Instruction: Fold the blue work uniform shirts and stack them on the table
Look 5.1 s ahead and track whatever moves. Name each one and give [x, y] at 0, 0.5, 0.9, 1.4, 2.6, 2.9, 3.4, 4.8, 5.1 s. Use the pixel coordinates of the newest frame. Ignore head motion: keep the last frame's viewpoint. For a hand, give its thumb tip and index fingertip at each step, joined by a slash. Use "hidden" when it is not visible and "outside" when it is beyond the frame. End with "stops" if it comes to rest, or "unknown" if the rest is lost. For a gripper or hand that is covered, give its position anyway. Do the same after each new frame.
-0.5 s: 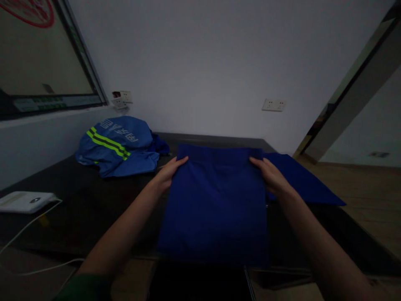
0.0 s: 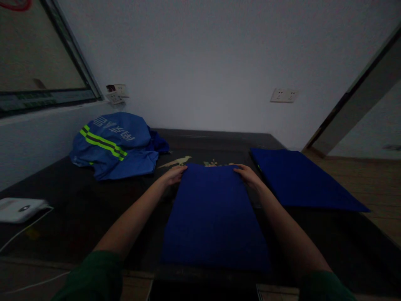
left hand: [190, 169]/[190, 169] [188, 170]/[183, 172] [185, 167]/[185, 163] [189, 166]/[189, 168] [198, 178]/[198, 168] [207, 223]/[216, 209] [196, 230]/[202, 210] [188, 171]/[187, 171] [185, 172]/[184, 164]
right hand: [233, 171]/[230, 168] [234, 172]/[232, 167] [240, 163]/[237, 157] [228, 165]/[226, 167] [221, 177]/[223, 169] [221, 216]/[214, 198] [231, 230]/[227, 209] [233, 172]/[235, 172] [233, 171]/[234, 169]

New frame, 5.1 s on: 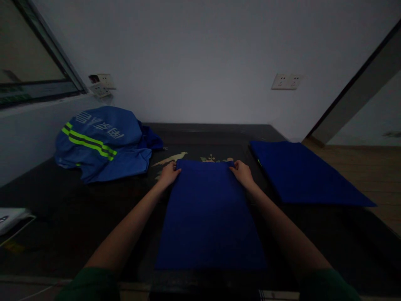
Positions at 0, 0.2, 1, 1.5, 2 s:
dark blue work shirt: [209, 212] [208, 213] [208, 213] [208, 213] [214, 220]
left hand: [180, 170]/[178, 161] [188, 172]/[190, 160] [203, 235]/[211, 217] [166, 231]/[170, 209] [180, 214]/[179, 204]
right hand: [232, 167]/[233, 165] [222, 168]/[222, 159] [214, 227]/[206, 210] [240, 180]/[240, 169] [232, 178]/[230, 178]

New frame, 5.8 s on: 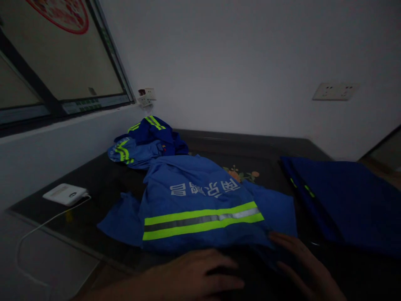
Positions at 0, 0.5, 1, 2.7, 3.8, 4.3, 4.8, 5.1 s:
light blue NJPC short-sleeve shirt: [200, 205] [204, 201] [227, 228] [227, 227] hidden hidden [242, 148] [225, 196]
left hand: outside/[242, 280] [161, 217]/[170, 213] [183, 168]/[181, 165] [208, 171]/[203, 172] unknown
right hand: [280, 264]/[270, 240] [279, 239]/[268, 223] [313, 194]/[305, 184] [275, 183]/[274, 185] unknown

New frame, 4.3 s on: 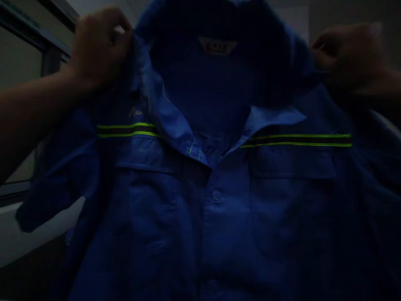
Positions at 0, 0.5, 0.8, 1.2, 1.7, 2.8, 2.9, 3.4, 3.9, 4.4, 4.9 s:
light blue NJPC short-sleeve shirt: [216, 196] [212, 216] [211, 286] outside outside outside outside outside outside stops
right hand: [308, 48]/[303, 73] [251, 141]/[252, 141] [238, 221]/[234, 217] [235, 262]/[233, 250] [217, 235]/[221, 231] [225, 242]/[227, 236] [226, 242]/[227, 237] [224, 233]/[217, 233] [218, 236]/[217, 239] [220, 233]/[217, 228] [221, 238]/[219, 229]

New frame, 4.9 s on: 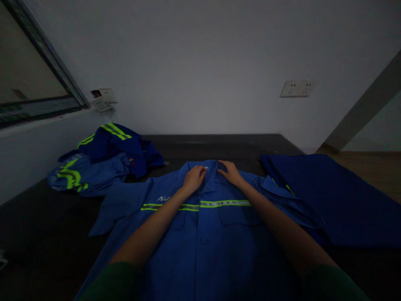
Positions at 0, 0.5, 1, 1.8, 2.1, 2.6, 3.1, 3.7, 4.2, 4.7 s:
left hand: [203, 172]/[204, 171] [188, 164]/[187, 164] [188, 161]/[189, 158] [191, 169]/[191, 164] [196, 166]/[198, 161] [220, 169]/[219, 162] [218, 169]/[215, 160] [190, 166]/[193, 159] [187, 174]/[187, 165] [190, 175]/[187, 166]
right hand: [219, 170]/[218, 161] [216, 162]/[213, 159] [220, 158]/[217, 156] [213, 165]/[210, 164] [226, 162]/[226, 160] [237, 169]/[238, 173] [241, 172]/[241, 173] [218, 167]/[216, 167] [216, 171]/[216, 161] [211, 175]/[216, 166]

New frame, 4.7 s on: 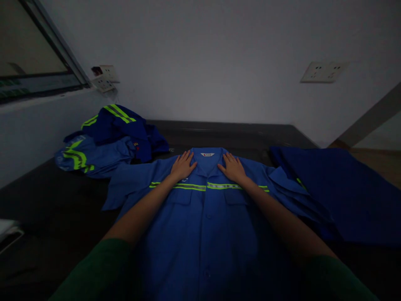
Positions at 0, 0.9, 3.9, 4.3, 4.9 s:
left hand: [196, 163]/[193, 154] [200, 177]/[205, 169] [116, 173]/[114, 162] [171, 163]/[173, 155] [174, 161]/[172, 153]
right hand: [218, 164]/[223, 155] [211, 172]/[207, 169] [317, 181]/[310, 172] [249, 167]/[249, 158] [241, 166]/[244, 158]

